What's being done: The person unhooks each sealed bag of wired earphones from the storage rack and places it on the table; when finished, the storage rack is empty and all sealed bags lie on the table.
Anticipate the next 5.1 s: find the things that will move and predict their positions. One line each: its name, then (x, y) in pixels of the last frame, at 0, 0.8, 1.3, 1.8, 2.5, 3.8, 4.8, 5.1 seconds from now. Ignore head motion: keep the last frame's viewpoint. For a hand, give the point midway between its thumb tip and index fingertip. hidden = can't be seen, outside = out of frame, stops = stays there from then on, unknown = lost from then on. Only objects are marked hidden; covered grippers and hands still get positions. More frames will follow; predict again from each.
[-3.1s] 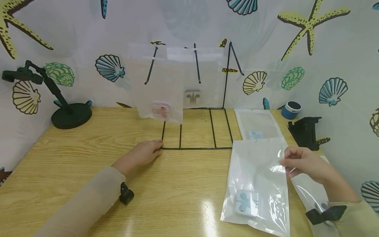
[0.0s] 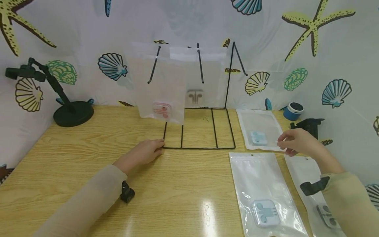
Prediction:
white sealed bag with gray earphones: (200, 78) (200, 78) (200, 78) (200, 78) (200, 79) (202, 82) (204, 89) (205, 92)
right hand: (259, 141) (236, 105) (220, 90) (211, 78) (207, 78) (209, 80) (208, 84) (209, 86)

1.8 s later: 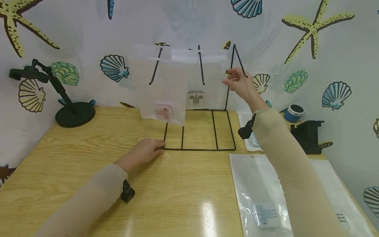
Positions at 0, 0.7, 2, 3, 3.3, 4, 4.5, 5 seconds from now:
white sealed bag with gray earphones: (200, 80) (200, 80) (203, 83) (205, 91) (206, 93) (207, 99) (208, 105) (209, 110)
right hand: (211, 80) (208, 79) (209, 82) (209, 85) (209, 88) (209, 94) (211, 97) (212, 102)

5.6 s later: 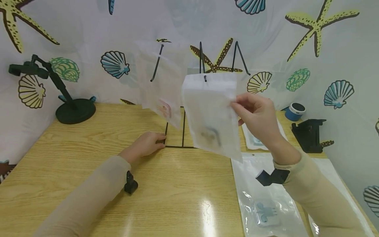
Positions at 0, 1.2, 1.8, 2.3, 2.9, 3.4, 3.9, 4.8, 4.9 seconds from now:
white sealed bag with gray earphones: (211, 115) (211, 137) (207, 162) (208, 174) (205, 182) (206, 189) stops
right hand: (218, 106) (220, 127) (217, 144) (219, 150) (217, 156) (216, 162) stops

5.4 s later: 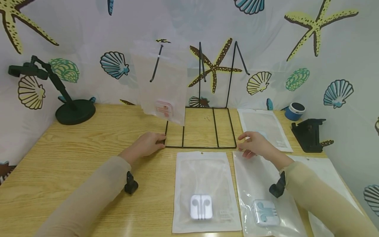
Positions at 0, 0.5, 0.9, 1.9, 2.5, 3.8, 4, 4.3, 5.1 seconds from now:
sealed bag with pink earphones: (162, 89) (162, 89) (162, 89) (162, 89) (162, 89) (159, 89) (158, 89) (157, 91) (155, 98)
right hand: (223, 141) (218, 138) (214, 144) stops

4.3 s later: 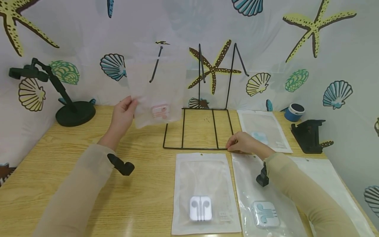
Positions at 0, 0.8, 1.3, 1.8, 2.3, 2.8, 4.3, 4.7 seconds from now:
sealed bag with pink earphones: (156, 92) (154, 100) (152, 107) (151, 114) (150, 117) (126, 115) hidden hidden
left hand: (134, 102) (133, 109) (132, 115) (129, 119) (127, 122) (110, 121) unknown

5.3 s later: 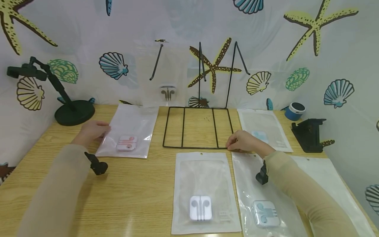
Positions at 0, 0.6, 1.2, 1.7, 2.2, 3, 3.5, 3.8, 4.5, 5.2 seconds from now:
clear sealed bag with dark gray earphones: (162, 76) (162, 76) (162, 76) (162, 76) (161, 77) (160, 81) (159, 86) (158, 90) (154, 99) (154, 108)
left hand: (109, 126) (107, 114) (122, 87) (130, 75) (136, 78) (137, 79) (135, 81) (134, 85) (131, 92) (131, 100)

